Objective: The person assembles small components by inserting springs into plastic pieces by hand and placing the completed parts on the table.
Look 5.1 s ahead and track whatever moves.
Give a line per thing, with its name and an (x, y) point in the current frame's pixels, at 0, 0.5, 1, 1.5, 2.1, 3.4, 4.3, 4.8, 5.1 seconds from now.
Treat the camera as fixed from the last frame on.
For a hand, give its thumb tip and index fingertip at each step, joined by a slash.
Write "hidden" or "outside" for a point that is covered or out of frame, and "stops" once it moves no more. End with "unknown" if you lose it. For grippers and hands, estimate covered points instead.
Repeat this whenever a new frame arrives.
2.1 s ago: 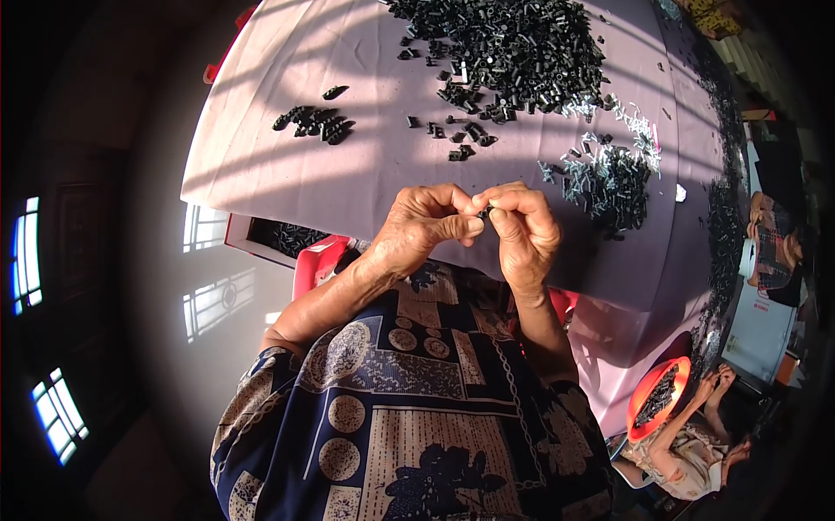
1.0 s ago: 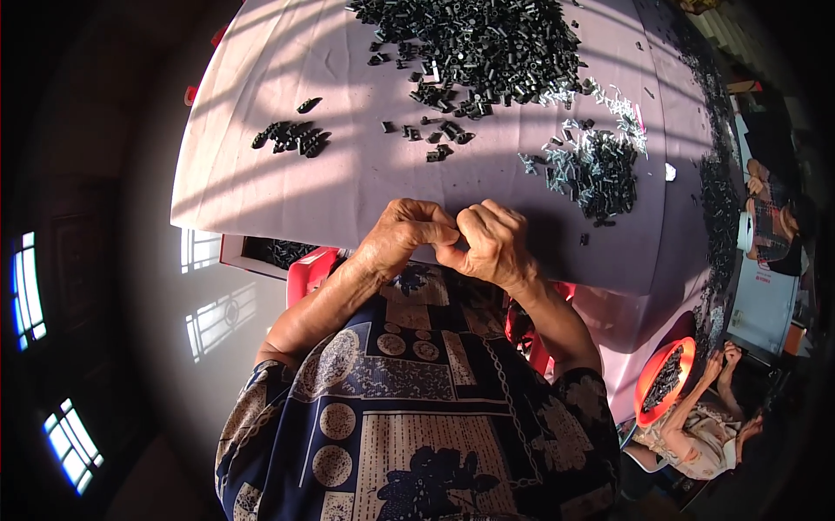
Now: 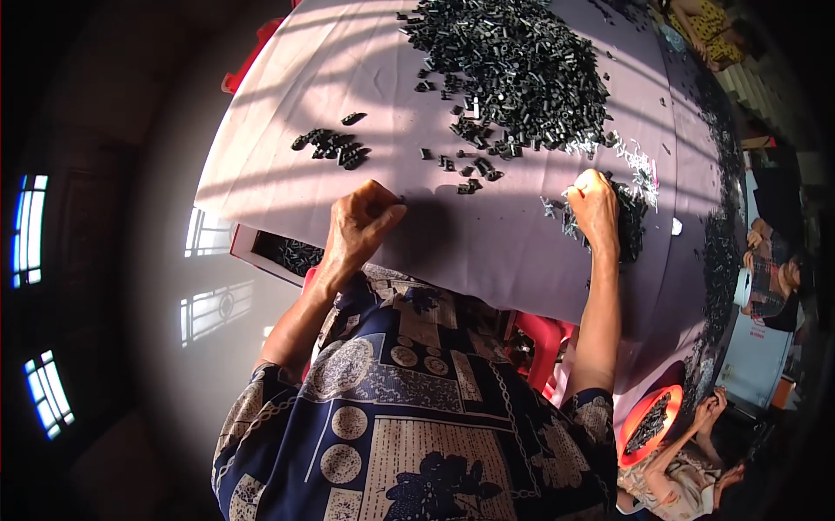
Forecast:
small black plastic piece: hidden hidden hidden hidden hidden hidden (590, 127) (546, 193) (513, 204)
left hand: (411, 222)/(402, 219) (317, 166)/(309, 155) (412, 78)/(413, 71) (478, 110)/(467, 99) (508, 138)/(516, 121) (523, 81)/(521, 76) (600, 156)/(598, 143) (553, 221)/(553, 209) (521, 230)/(520, 217)
right hand: (585, 197)/(589, 198) (564, 193)/(564, 183) (522, 201)/(522, 193) (541, 192)/(540, 184) (565, 186)/(566, 178) (582, 192)/(582, 184) (597, 205)/(596, 202) (571, 207)/(574, 201) (535, 220)/(538, 212)

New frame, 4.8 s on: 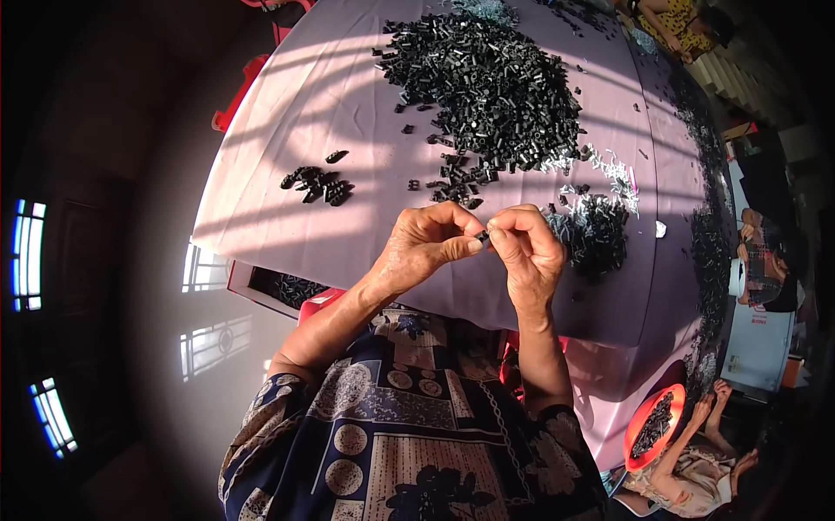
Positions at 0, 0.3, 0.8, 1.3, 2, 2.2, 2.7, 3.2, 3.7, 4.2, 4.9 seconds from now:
small black plastic piece: (481, 236) (460, 245) (432, 259) (393, 259) (436, 265) (451, 263) (474, 259) (466, 262) (461, 260) (459, 265) (466, 269)
small black plastic piece: hidden hidden hidden hidden (469, 220) (479, 237) (481, 251) (469, 261) (464, 256) (462, 263) (467, 269)
left hand: (489, 258)/(489, 249) (468, 266)/(467, 256) (436, 277)/(439, 274) (397, 277)/(400, 273) (440, 283)/(443, 279) (457, 280)/(458, 276) (481, 274)/(480, 269) (473, 279)/(471, 274) (463, 276)/(464, 272) (466, 282)/(465, 277) (467, 280)/(469, 280)
right hand: (503, 245)/(506, 240) (479, 257)/(481, 250) (474, 241)/(471, 235) (426, 192)/(430, 193) (482, 231)/(477, 217) (493, 250)/(487, 239) (491, 263)/(492, 254) (480, 272)/(481, 265) (482, 272)/(474, 260) (475, 271)/(476, 268) (461, 288)/(484, 278)

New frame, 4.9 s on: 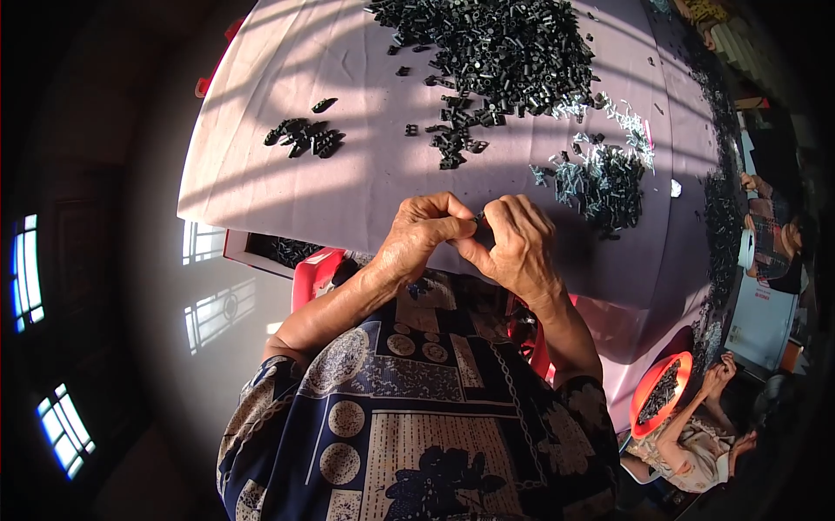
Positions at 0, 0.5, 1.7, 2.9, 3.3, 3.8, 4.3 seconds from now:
left hand: (479, 239)/(481, 238) (492, 252)/(491, 250) (384, 173)/(382, 162) (438, 198)/(437, 188) (456, 176)/(454, 164) (483, 130)/(492, 111) (503, 149)/(505, 128)
right hand: (470, 249)/(501, 235) (485, 243)/(514, 249) (558, 162)/(563, 158) (512, 212)/(513, 204) (520, 204)/(521, 196) (513, 207)/(514, 198) unknown

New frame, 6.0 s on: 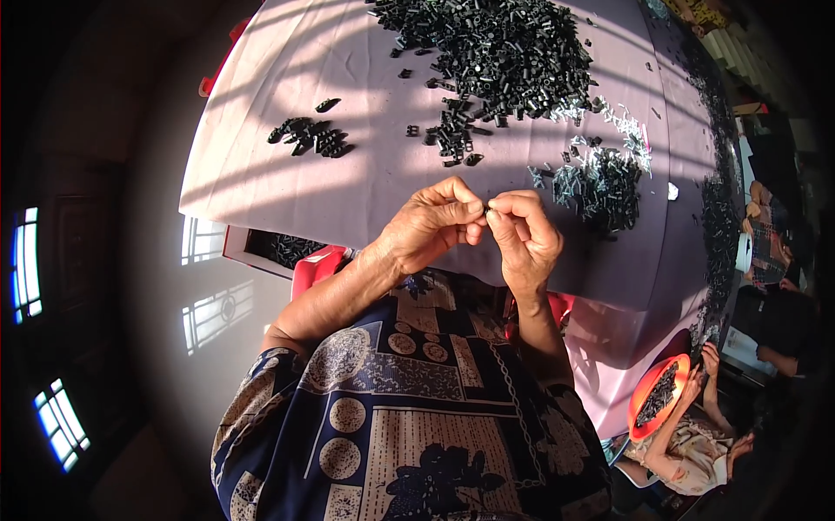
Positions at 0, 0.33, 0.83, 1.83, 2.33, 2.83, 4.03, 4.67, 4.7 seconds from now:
small black plastic piece: (485, 207) (478, 213) (467, 222) (474, 210) (477, 203) (496, 198) (486, 198) (483, 215) (484, 215)
small black plastic piece: hidden hidden hidden hidden (505, 160) (510, 188) (491, 192) (486, 213) (486, 212)
left hand: (483, 214)/(484, 219) (486, 234)/(490, 237) (473, 233)/(477, 237) (476, 254)/(474, 255) (489, 221)/(486, 224) (505, 218)/(503, 218) (493, 210)/(495, 210) (485, 224)/(490, 230) (485, 224)/(489, 230)
right hand: (504, 227)/(506, 222) (498, 233)/(500, 226) (475, 182)/(475, 173) (455, 168)/(458, 163) (521, 168)/(515, 157) (527, 202)/(527, 191) (517, 214)/(510, 194) (484, 232)/(509, 228) (486, 230)/(510, 231)

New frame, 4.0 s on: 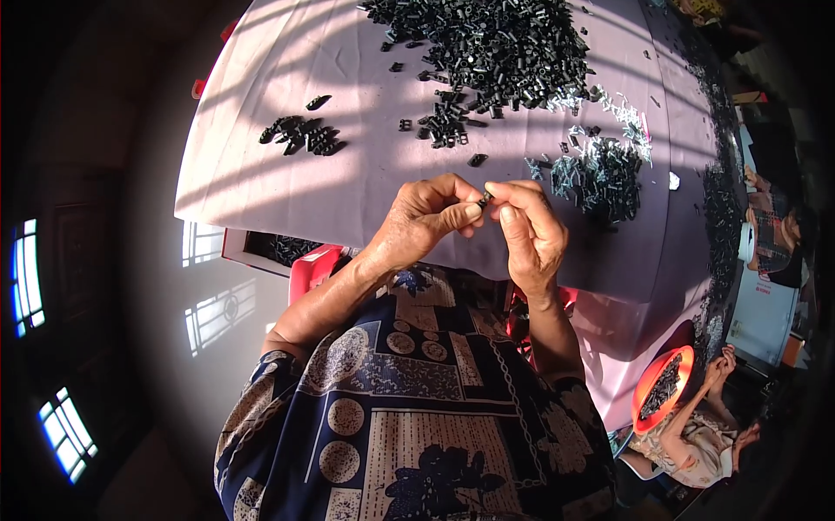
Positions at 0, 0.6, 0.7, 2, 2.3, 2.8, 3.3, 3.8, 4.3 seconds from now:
small black plastic piece: (487, 197) (482, 217) (482, 217) hidden hidden hidden hidden hidden hidden
small black plastic piece: (478, 160) (478, 160) (478, 160) (478, 160) (478, 160) (478, 160) (478, 160) (478, 179) (477, 203)
left hand: (489, 215)/(491, 215) (481, 230)/(486, 235) (481, 230)/(486, 235) (336, 147)/(326, 145) (319, 143)/(312, 135) (366, 165)/(359, 153) (451, 188)/(445, 182) (492, 173)/(484, 162) (485, 221)/(485, 211)
right hand: (514, 219)/(507, 198) (480, 237)/(506, 233) (482, 235)/(507, 236) (574, 172)/(574, 172) (584, 162)/(584, 158) (556, 158)/(560, 160) (522, 219)/(521, 215) stops

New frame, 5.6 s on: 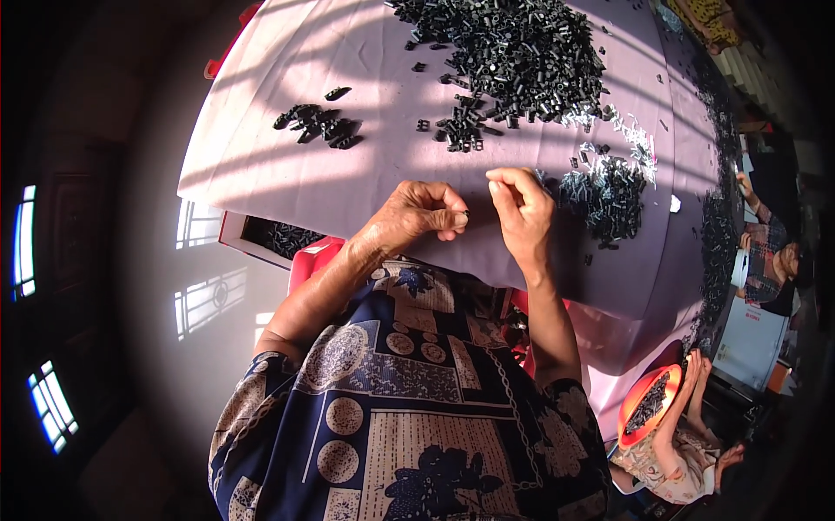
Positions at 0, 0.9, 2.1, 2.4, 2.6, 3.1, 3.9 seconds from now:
small black plastic piece: (466, 214) (449, 214) (515, 198) (538, 178) (551, 169) (541, 169) (559, 180)
small black plastic piece: hidden (484, 179) (519, 193) (538, 177) (552, 166) (543, 165) (560, 177)
left hand: (471, 230)/(471, 229) (457, 230)/(459, 229) (521, 220)/(517, 220) (541, 201)/(536, 202) (553, 193)/(550, 192) (541, 197)/(542, 190) (554, 205)/(553, 200)
right hand: (506, 194)/(504, 188) (500, 188)/(497, 178) (531, 210)/(533, 203) (550, 195)/(551, 188) (567, 185)/(565, 177) (558, 184)/(555, 176) (551, 216)/(577, 189)

